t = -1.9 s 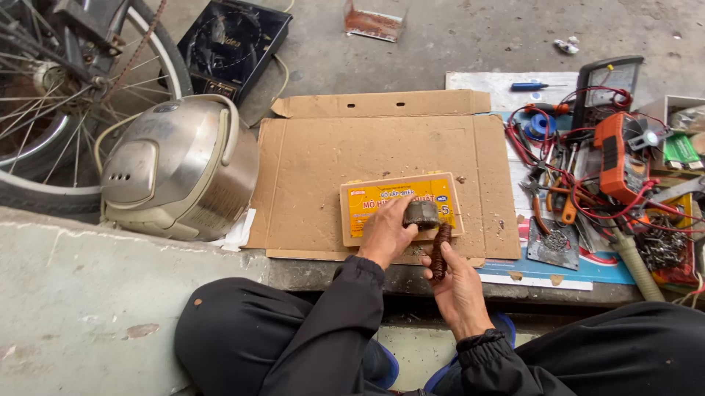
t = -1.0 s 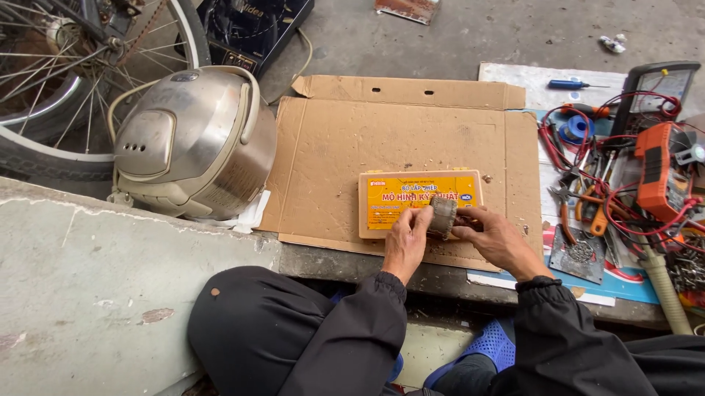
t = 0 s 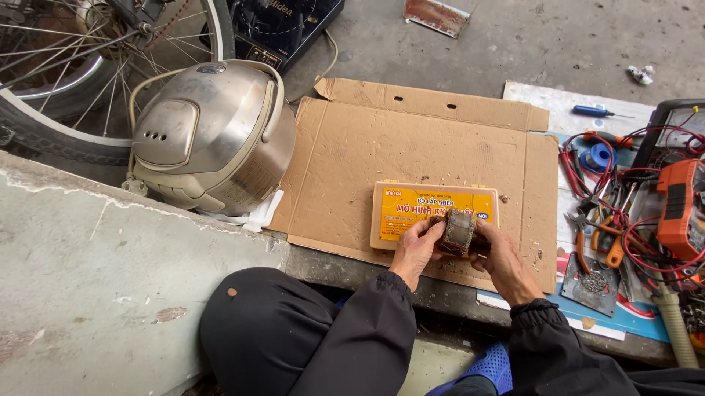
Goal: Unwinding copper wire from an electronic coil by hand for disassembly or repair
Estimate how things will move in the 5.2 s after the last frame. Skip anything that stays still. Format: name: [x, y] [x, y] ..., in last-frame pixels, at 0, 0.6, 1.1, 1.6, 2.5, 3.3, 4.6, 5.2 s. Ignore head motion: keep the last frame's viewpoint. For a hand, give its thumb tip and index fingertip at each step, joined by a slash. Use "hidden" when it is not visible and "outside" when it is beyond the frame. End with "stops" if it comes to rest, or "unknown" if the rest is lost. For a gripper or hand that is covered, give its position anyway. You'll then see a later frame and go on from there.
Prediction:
gray toroidal coil core: [458, 231] [454, 228] [453, 230] [452, 229] hidden [453, 239] [448, 241] [455, 231]
elongated bundle of wound copper wire: [477, 241] [423, 219] [418, 224] [388, 209] [419, 194] [424, 231] [458, 223] [469, 212]
left hand: [448, 225]/[435, 225] [441, 215]/[423, 218] [424, 219]/[410, 219] [388, 209]/[374, 209] [398, 190]/[396, 193] [428, 205]/[416, 204] [445, 230]/[438, 231] [487, 216]/[460, 180]
right hand: [479, 219]/[475, 232] [469, 232]/[471, 226] [479, 236]/[475, 225] [456, 237]/[472, 220] [434, 227]/[422, 222] [448, 228]/[446, 221] [465, 228]/[465, 201] [474, 235]/[475, 213]

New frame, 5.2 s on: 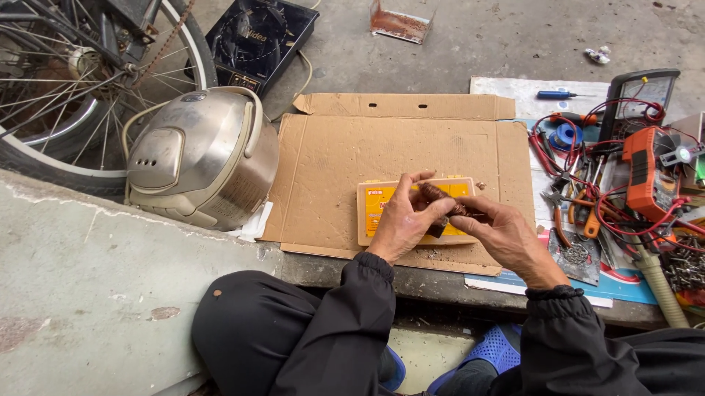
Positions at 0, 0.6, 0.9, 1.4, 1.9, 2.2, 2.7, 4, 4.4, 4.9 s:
gray toroidal coil core: [432, 220] [441, 211] [433, 211] [420, 206] [415, 219] [426, 216] [426, 216] [425, 218] [428, 214] [434, 213]
elongated bundle of wound copper wire: [446, 201] [493, 207] [482, 209] [476, 205] [465, 211] [468, 211] [477, 212] [470, 209] [472, 209] [477, 210]
left hand: [457, 201]/[432, 172] [445, 220]/[422, 199] [433, 216]/[412, 205] [432, 225]/[407, 200] [420, 220]/[404, 218] [429, 221]/[416, 217] [427, 219]/[423, 227] [411, 222]/[422, 223] [428, 218]/[417, 219] [426, 224]/[424, 217]
right hand: [451, 222]/[454, 202] [492, 210]/[489, 213] [480, 213]/[477, 217] [474, 210]/[472, 211] [462, 216]/[463, 218] [464, 216]/[467, 217] [472, 218]/[478, 219] [463, 215]/[470, 217] [465, 216]/[473, 217] [468, 217]/[479, 216]

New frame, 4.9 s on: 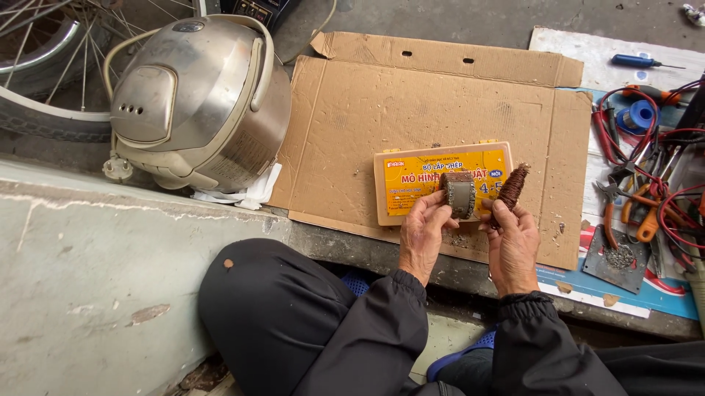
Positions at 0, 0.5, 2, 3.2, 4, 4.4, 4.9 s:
gray toroidal coil core: [458, 195] [456, 191] [455, 186] [452, 189] [452, 179] stops
left hand: [448, 207]/[446, 197] [452, 203]/[444, 188] [444, 186]/[442, 174] [452, 200]/[440, 180] [451, 189]/[441, 170] [456, 183]/[448, 167] [457, 181]/[444, 168]

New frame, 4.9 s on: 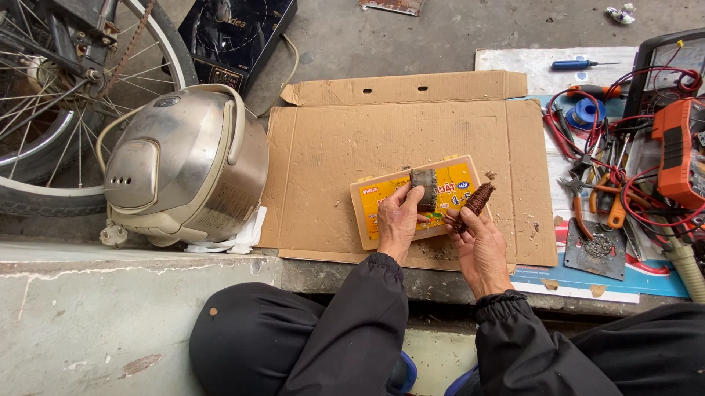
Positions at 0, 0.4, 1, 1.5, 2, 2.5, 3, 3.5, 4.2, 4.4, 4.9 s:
elongated bundle of wound copper wire: [473, 206] [472, 206] [471, 205] [462, 202] [460, 202] [460, 203] [461, 201] [475, 201] [435, 219] [448, 213] [446, 211]
right hand: [465, 207]/[472, 209] [464, 207]/[470, 209] [462, 209]/[469, 211] [451, 209]/[462, 210] [450, 209]/[460, 210] [453, 213]/[455, 211] [454, 211]/[455, 208] [466, 203]/[471, 207] [449, 240]/[451, 220] [447, 232]/[457, 215] [445, 221]/[454, 209]

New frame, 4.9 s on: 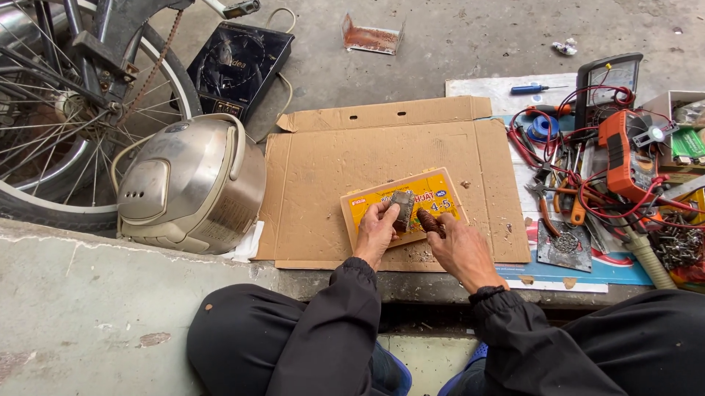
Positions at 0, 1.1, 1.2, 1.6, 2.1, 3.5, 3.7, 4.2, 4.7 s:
elongated bundle of wound copper wire: [431, 224] [427, 212] [424, 211] [427, 211] [372, 218] [383, 164] [386, 161] [353, 147] [346, 148]
left hand: [397, 207]/[392, 206] [381, 209]/[371, 206] [383, 205]/[366, 206] [395, 204]/[393, 212] [347, 226]/[359, 230] [349, 159]/[355, 171] [360, 159]/[374, 151] [359, 139]/[365, 150] [338, 128]/[351, 142]
right hand: [431, 233]/[438, 223] [413, 216]/[421, 207] [414, 213]/[420, 207] [412, 215]/[419, 201] [388, 226]/[417, 195] [409, 176]/[386, 143] [409, 155]/[392, 143] [408, 154]/[388, 126] [378, 164]/[367, 149]

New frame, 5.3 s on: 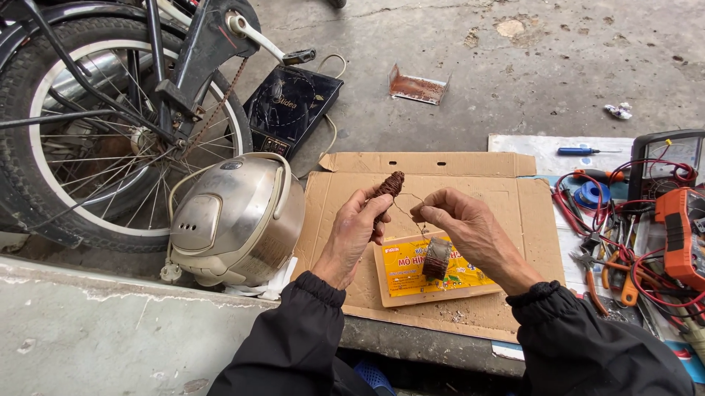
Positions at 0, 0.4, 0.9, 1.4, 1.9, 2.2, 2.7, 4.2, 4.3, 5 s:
elongated bundle of wound copper wire: [384, 198] [383, 198] [388, 212] [409, 232] [397, 202] [402, 201] [397, 198] [420, 226] [421, 225] [431, 235]
left hand: [387, 198]/[389, 191] [387, 201]/[386, 192] [386, 211]/[391, 206] [397, 229]/[412, 232] [402, 204]/[396, 193] [402, 202]/[406, 201] [394, 203]/[397, 186] [436, 237]/[433, 215] [435, 236]/[431, 213] [415, 223]/[418, 231]
right hand: [424, 208]/[419, 207] [427, 213]/[425, 212] [430, 208]/[427, 207] [423, 205]/[417, 204] [414, 221]/[405, 226] [423, 249]/[416, 249] [413, 245]/[408, 229] [441, 210]/[430, 214] [446, 213]/[437, 221] [444, 254]/[453, 229]

